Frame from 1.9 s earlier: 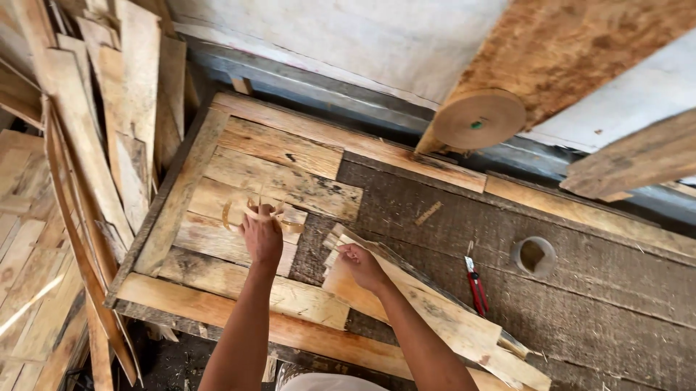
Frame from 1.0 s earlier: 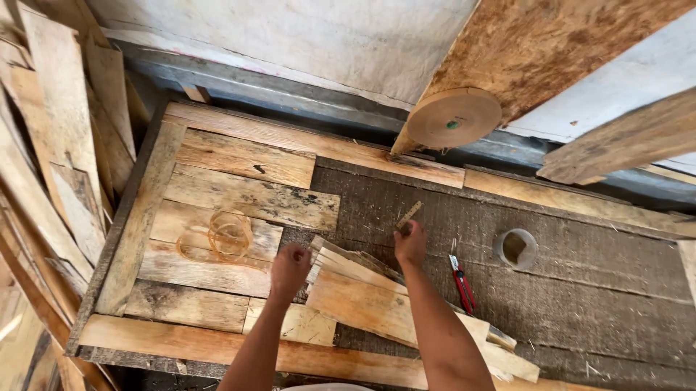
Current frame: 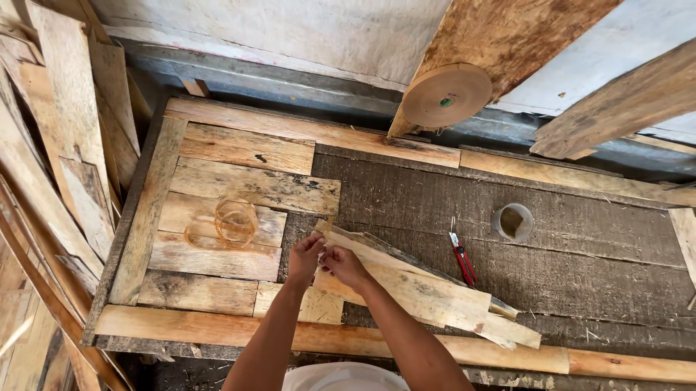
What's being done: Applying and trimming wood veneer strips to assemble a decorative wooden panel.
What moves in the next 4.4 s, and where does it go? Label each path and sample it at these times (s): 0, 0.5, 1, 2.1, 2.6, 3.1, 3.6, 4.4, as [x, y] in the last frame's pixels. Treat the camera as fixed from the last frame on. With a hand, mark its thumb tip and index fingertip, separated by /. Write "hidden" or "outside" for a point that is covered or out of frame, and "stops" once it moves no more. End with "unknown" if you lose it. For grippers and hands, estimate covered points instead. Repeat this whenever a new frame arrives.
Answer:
light wood veneer strip with a dark corner: [402, 293] [402, 293] [400, 296] [409, 247] [409, 217] [394, 195] [388, 180] [387, 181]
left hand: [323, 239]/[325, 240] [329, 237]/[330, 241] [309, 255]/[298, 254] [333, 245]/[334, 240] [347, 216]/[349, 220] [334, 195]/[336, 202] [334, 179]/[336, 191] [313, 191]/[304, 174]
right hand: [323, 256]/[324, 261] [341, 269]/[341, 275] [377, 292]/[391, 273] [414, 236]/[417, 236] [408, 204]/[413, 199] [387, 194]/[395, 165] [385, 195]/[381, 156] [381, 194]/[379, 159]

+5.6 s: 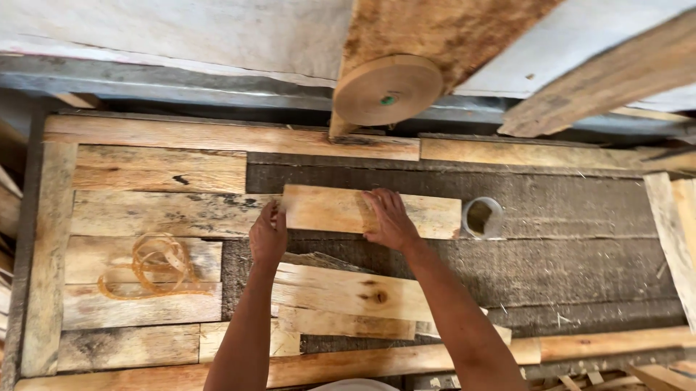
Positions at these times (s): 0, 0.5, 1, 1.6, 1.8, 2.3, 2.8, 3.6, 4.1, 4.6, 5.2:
light wood veneer strip with a dark corner: [371, 212] [401, 225] [402, 218] [402, 218] [402, 218] [406, 212] [403, 211] [407, 213] [402, 203] [398, 235] [359, 213]
red utility knife: hidden hidden [433, 267] [430, 244] [430, 236] [427, 229] [366, 228] [373, 248] [378, 255] stops
left hand: [281, 210]/[273, 199] [334, 240]/[320, 225] [336, 263]/[326, 240] [335, 257]/[326, 238] [337, 254]/[328, 235] [338, 249]/[331, 233] [331, 252]/[327, 231] [332, 227]/[318, 215] [318, 240]/[323, 236] [322, 228]/[327, 232] [330, 219]/[333, 224]
right hand: [366, 236]/[366, 192] [421, 253]/[432, 223] [431, 281]/[442, 266] [429, 259]/[436, 250] [428, 251]/[435, 242] [421, 242]/[430, 237] [366, 238]/[367, 228] [377, 254]/[383, 254] [397, 232]/[394, 230] [416, 248]/[410, 237] [365, 247]/[373, 198]

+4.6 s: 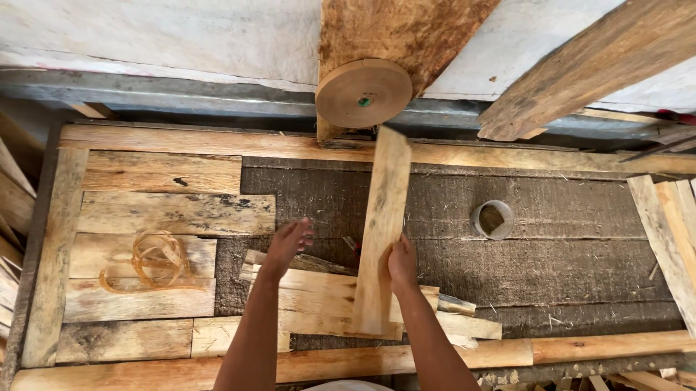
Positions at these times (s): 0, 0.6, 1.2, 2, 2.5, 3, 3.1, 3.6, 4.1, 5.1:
light wood veneer strip with a dark corner: [382, 230] [341, 208] [326, 174] [321, 176] [321, 175] [320, 171] stops
red utility knife: [352, 244] [352, 244] [352, 244] [352, 244] [352, 244] [352, 244] [352, 244] [352, 244] [347, 239] [278, 188]
left hand: [302, 220]/[309, 226] [313, 215]/[316, 219] [280, 207]/[265, 194] [280, 213]/[262, 192] [280, 213]/[262, 193] [282, 213]/[263, 189] [284, 211]/[265, 189] [281, 209]/[264, 189] [242, 207]/[237, 197] [233, 170]/[227, 172]
right hand: [397, 241]/[392, 231] [345, 238]/[352, 191] [333, 197]/[324, 159] [330, 200]/[322, 162] [331, 199]/[322, 167] [351, 190]/[361, 166] [365, 190]/[385, 170] [378, 192]/[401, 175] [345, 250]/[355, 238] [280, 200]/[284, 182]

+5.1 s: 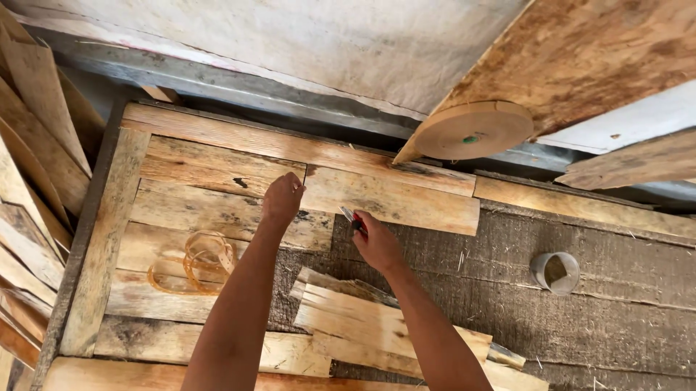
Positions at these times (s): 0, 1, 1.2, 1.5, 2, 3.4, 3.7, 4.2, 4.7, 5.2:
red utility knife: [356, 223] [336, 202] [337, 202] [337, 202] [321, 208] [317, 211] [316, 210] [314, 209] [318, 210] [322, 210]
left hand: [304, 187]/[296, 188] [304, 190]/[297, 189] [307, 196]/[298, 190] [308, 195]/[299, 189] [307, 195]/[299, 188] [308, 198]/[299, 187] stops
right hand: [354, 233]/[358, 212] [344, 212]/[339, 193] [344, 212]/[338, 192] [345, 213]/[338, 194] [332, 219]/[320, 203] [334, 221]/[316, 206] [333, 219]/[314, 205] [334, 219]/[314, 205] [337, 218]/[317, 205] [340, 218]/[322, 207]

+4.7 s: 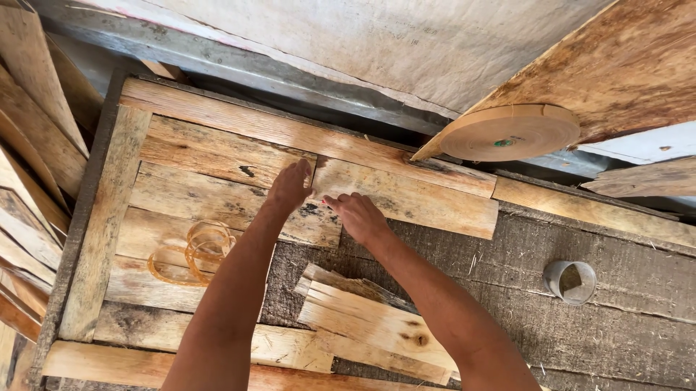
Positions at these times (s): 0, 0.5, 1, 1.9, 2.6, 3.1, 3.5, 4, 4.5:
red utility knife: [326, 202] [330, 203] [340, 206] [360, 209] [375, 211] [372, 212] [375, 209] [380, 213] [393, 215]
left hand: [313, 193]/[309, 175] [313, 191]/[309, 174] [314, 192]/[309, 174] [312, 192]/[308, 175] [323, 192]/[312, 177] [353, 240]/[354, 205] stops
right hand: [346, 212]/[326, 197] [350, 212]/[331, 199] [362, 213]/[341, 201] [384, 218]/[361, 205] [399, 224]/[377, 207] [393, 221]/[372, 206] [392, 219]/[372, 205] [401, 222]/[378, 209] [410, 224]/[392, 211]

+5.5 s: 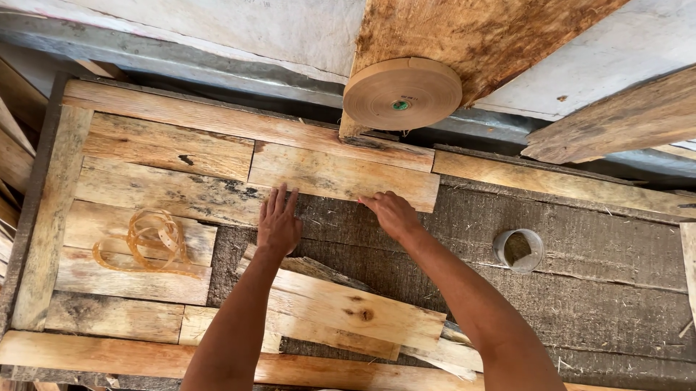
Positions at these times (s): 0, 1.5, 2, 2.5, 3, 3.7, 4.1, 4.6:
red utility knife: [362, 201] [444, 217] [420, 239] [347, 216] [282, 187] [283, 189] [303, 190] [352, 199]
left hand: [294, 219]/[294, 187] [297, 218]/[294, 185] [299, 214]/[289, 184] [292, 213]/[275, 185] [271, 203]/[256, 185] stops
right hand: [382, 207]/[361, 197] [469, 228]/[443, 213] [421, 246]/[418, 234] [351, 225]/[347, 212] [298, 193]/[286, 183] [303, 194]/[286, 189] [310, 192]/[306, 194] [374, 204]/[352, 195]

